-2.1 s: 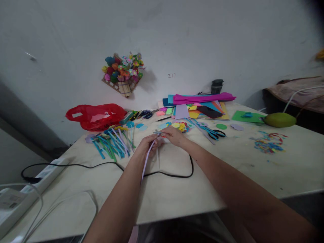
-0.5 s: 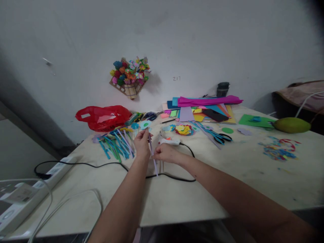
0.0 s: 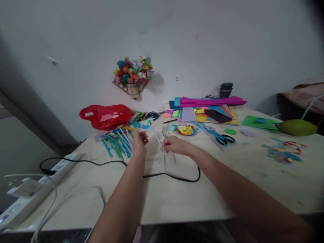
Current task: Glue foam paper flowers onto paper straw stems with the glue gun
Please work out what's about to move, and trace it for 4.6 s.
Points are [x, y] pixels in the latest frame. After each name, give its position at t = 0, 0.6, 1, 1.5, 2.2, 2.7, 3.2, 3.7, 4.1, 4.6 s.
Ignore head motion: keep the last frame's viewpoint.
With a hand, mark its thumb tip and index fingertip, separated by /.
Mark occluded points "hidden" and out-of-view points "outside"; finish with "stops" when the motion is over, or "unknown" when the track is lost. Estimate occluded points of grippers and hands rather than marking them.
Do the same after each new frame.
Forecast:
lavender straw with pale blue, green-centered flower: [160, 142] [164, 144] [165, 145] [163, 143] [163, 145] [164, 145] [151, 139] [155, 136] [155, 132] hidden
left hand: [137, 128]/[145, 133] [144, 127]/[147, 133] [146, 129]/[145, 133] [151, 130]/[154, 132] [167, 137]/[166, 143] [167, 138]/[166, 144] [151, 129]/[153, 131] [157, 130]/[158, 134] [152, 131]/[153, 135] [133, 138]/[115, 139]
right hand: [162, 149]/[165, 152] [168, 151]/[171, 152] [170, 152]/[171, 153] [165, 149]/[169, 151] [167, 131]/[167, 131] [177, 125]/[175, 129] [164, 142]/[166, 147] [161, 148]/[164, 153] [161, 146]/[164, 150] [161, 146]/[164, 150]

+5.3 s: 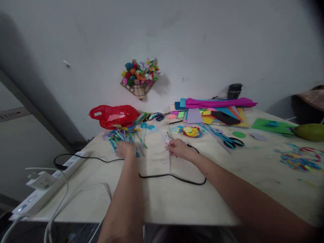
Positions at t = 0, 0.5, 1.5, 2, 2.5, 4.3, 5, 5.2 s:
bunch of foam flowers on straw stems: [125, 136] [121, 122] [129, 125] [131, 128] [128, 134] [128, 135] stops
left hand: [131, 141]/[126, 142] [129, 132]/[124, 128] [137, 134]/[134, 129] [137, 135]/[135, 132] [133, 141]/[131, 140] [141, 137]/[141, 137] [148, 141]/[145, 138] [144, 141]/[141, 139]

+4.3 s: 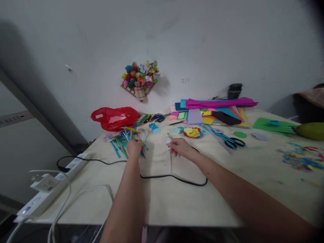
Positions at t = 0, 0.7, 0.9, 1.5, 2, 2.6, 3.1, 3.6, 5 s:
left hand: [142, 138]/[142, 138] [149, 142]/[146, 139] [145, 143]/[142, 141] [140, 143]/[140, 140] [145, 142]/[145, 139] [152, 140]/[151, 139] [161, 139]/[159, 141] [159, 134]/[158, 138] [166, 138]/[163, 139]
right hand: [168, 145]/[169, 149] [170, 145]/[170, 149] [169, 145]/[170, 149] [170, 145]/[171, 149] [175, 136]/[176, 140] [203, 125]/[202, 125] [206, 126]/[203, 124] [224, 120]/[222, 117] [216, 133]/[216, 130]

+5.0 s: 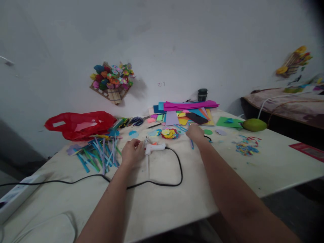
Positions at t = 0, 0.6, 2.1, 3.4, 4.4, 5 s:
plain lavender paper straw: [191, 140] [168, 141] [147, 175] [154, 177] [144, 173] [138, 164]
left hand: [142, 143]/[140, 144] [140, 140]/[140, 143] [154, 148]/[154, 151] [154, 145]/[153, 148] [150, 144]/[152, 146] [140, 141]/[140, 141]
right hand: [189, 133]/[189, 130] [164, 133]/[167, 134] [152, 141]/[153, 143] [151, 140]/[152, 142] [152, 137]/[150, 136] [157, 149]/[154, 142]

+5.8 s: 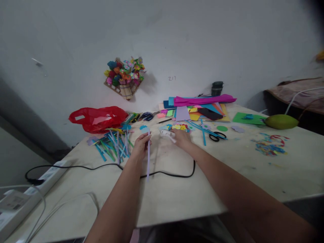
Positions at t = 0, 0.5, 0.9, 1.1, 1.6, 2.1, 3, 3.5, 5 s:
white hot glue gun: [167, 134] [173, 128] [172, 129] stops
left hand: [151, 136]/[151, 133] [155, 138]/[154, 137] [156, 139]/[154, 140] stops
right hand: [172, 137]/[171, 133] [170, 133]/[174, 134] [169, 135]/[172, 137] [169, 134]/[172, 137] [168, 134]/[172, 138] [168, 134]/[173, 140] stops

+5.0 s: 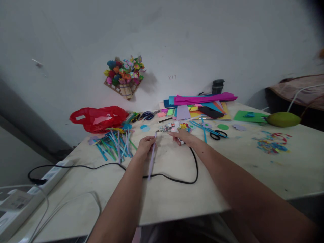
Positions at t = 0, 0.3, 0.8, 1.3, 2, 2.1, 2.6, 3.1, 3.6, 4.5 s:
white hot glue gun: [171, 128] [171, 127] [169, 128] [161, 139] stops
pale yellow foam flower: hidden hidden hidden [177, 126] [177, 126] [177, 126] [176, 126] [175, 123] [173, 127] [163, 129]
left hand: [158, 139]/[157, 139] [157, 138]/[156, 139] [153, 136]/[152, 136] [149, 133]/[147, 134] [153, 135]/[153, 135] [153, 135]/[153, 135] [155, 135]/[154, 135] [156, 135]/[156, 135] [159, 135]/[160, 136] [163, 140]/[165, 137]
right hand: [169, 132]/[175, 139] [168, 132]/[175, 137] [168, 133]/[171, 136] [166, 142]/[163, 138] [186, 126]/[182, 125] [185, 128]/[182, 126] [183, 132]/[179, 128] [180, 123]/[179, 122] [176, 127]/[175, 126] [167, 130]/[166, 129]

